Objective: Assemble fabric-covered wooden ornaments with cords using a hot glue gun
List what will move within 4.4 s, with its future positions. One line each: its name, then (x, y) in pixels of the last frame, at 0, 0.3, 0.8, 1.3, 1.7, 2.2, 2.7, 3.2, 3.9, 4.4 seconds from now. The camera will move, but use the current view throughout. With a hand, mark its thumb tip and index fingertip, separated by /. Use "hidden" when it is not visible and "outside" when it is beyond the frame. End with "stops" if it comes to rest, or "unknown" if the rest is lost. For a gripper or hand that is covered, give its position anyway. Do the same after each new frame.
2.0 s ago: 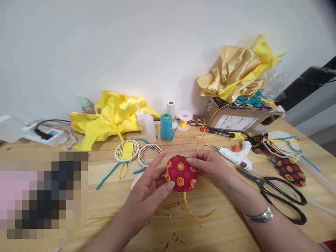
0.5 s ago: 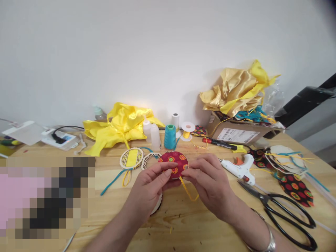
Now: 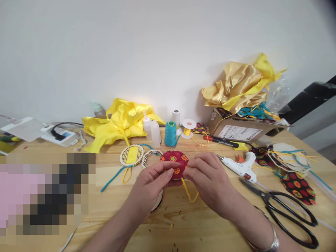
left hand: (177, 169)/(181, 165) (178, 171)/(182, 167) (179, 171)/(183, 167) (180, 174)/(186, 169) (178, 170)/(182, 167) (181, 174)/(182, 167) stops
right hand: (186, 175)/(183, 176) (188, 172)/(187, 177) (184, 176)/(183, 179) (184, 178)/(182, 181) (189, 173)/(184, 176) (189, 177)/(184, 179) (189, 180)/(185, 181) (187, 178)/(186, 181) (189, 176)/(188, 182) (188, 179)/(184, 181)

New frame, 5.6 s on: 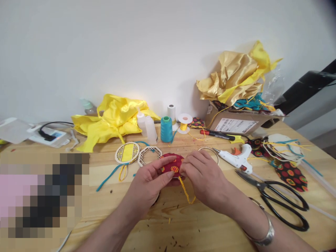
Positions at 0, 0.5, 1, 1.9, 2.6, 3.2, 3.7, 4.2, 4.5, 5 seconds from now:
red patterned fabric ornament with yellow cord: (172, 167) (172, 165) (173, 162) (171, 161) (168, 158) (173, 164) (177, 167) stops
left hand: (177, 172)/(177, 158) (176, 172)/(178, 159) (177, 173)/(176, 157) (177, 168)/(175, 158) (172, 164)/(170, 154) (178, 172)/(176, 158) (181, 177)/(179, 159) (181, 178)/(181, 160) (181, 179)/(180, 161) (183, 181)/(179, 161)
right hand: (184, 169)/(181, 174) (184, 168)/(184, 174) (184, 166)/(184, 172) (190, 157)/(183, 155) (202, 188)/(191, 195) (188, 196)/(195, 215) (183, 197)/(191, 216) (187, 198)/(195, 217) (187, 191)/(196, 211) (183, 193)/(190, 211)

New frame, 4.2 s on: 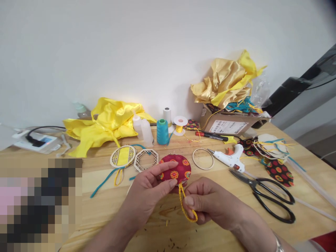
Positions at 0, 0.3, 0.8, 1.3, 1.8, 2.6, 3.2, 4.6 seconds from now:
right hand: (184, 198)/(192, 216) (184, 192)/(192, 211) (180, 193)/(187, 211) (179, 195)/(185, 213) (175, 197)/(181, 213) (182, 196)/(190, 216) (180, 195)/(189, 216) (176, 194)/(185, 214)

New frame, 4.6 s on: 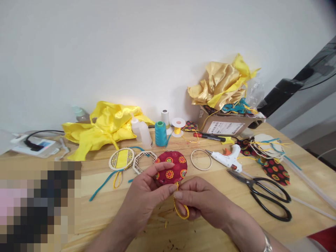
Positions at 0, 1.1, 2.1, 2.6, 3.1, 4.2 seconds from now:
red patterned fabric ornament with yellow cord: (171, 167) (170, 166) (165, 162) (164, 161) (163, 162) (157, 158)
white hot glue gun: (229, 159) (228, 160) (218, 126) (220, 122) (223, 117) (197, 175)
left hand: (177, 185)/(172, 166) (176, 183)/(170, 163) (172, 177)/(167, 159) (171, 175)/(166, 158) (170, 175)/(165, 158) (164, 170)/(158, 154)
right hand: (174, 194)/(183, 215) (235, 158)/(223, 151) (212, 139)/(210, 134) unknown

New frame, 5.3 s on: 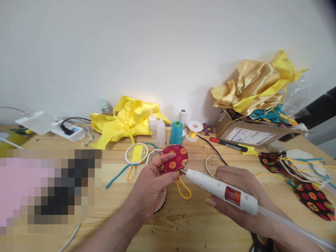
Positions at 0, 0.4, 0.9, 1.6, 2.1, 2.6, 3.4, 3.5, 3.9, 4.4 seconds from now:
red patterned fabric ornament with yellow cord: (173, 159) (174, 160) (173, 159) (174, 159) (176, 161) (181, 165) (183, 169) (184, 168) (183, 168) (180, 164)
white hot glue gun: (220, 189) (221, 188) (221, 187) (239, 176) (261, 159) (249, 164) stops
left hand: (181, 172)/(175, 155) (182, 173)/(175, 155) (183, 172)/(176, 155) (183, 171)/(176, 155) (184, 173)/(178, 155) (190, 182)/(183, 161) (191, 186)/(186, 163) (190, 184)/(186, 163) (188, 181)/(184, 162) (186, 175)/(182, 159)
right hand: (205, 199)/(226, 201) (205, 199)/(227, 200) (205, 200)/(227, 200) (223, 181)/(236, 188) (253, 158)/(251, 164) (205, 167)/(205, 176) (188, 182)/(186, 182) (188, 182)/(187, 181) (186, 182)/(186, 181) (302, 243)/(260, 219)

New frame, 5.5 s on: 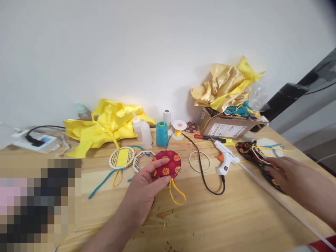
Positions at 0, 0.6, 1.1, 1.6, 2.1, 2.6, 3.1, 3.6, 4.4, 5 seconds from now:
red patterned fabric ornament with yellow cord: (166, 165) (165, 163) (167, 163) (171, 158) (169, 162) (167, 161) (168, 162) (178, 172) (174, 189) (174, 182)
left hand: (172, 174)/(169, 159) (172, 173)/(168, 158) (170, 174)/(170, 158) (173, 173)/(173, 164) (174, 175)/(174, 166) (172, 172)/(172, 164) (173, 173)/(173, 164) (182, 185)/(183, 177) (172, 173)/(172, 177) (161, 162)/(168, 167)
right hand: (265, 166)/(261, 168) (170, 169)/(173, 175) (171, 171)/(174, 176) (173, 168)/(175, 171) (170, 173)/(171, 174) (173, 165)/(176, 178) (170, 176)/(171, 177) (179, 158)/(178, 159) (173, 172)/(177, 180) (178, 164)/(181, 174)

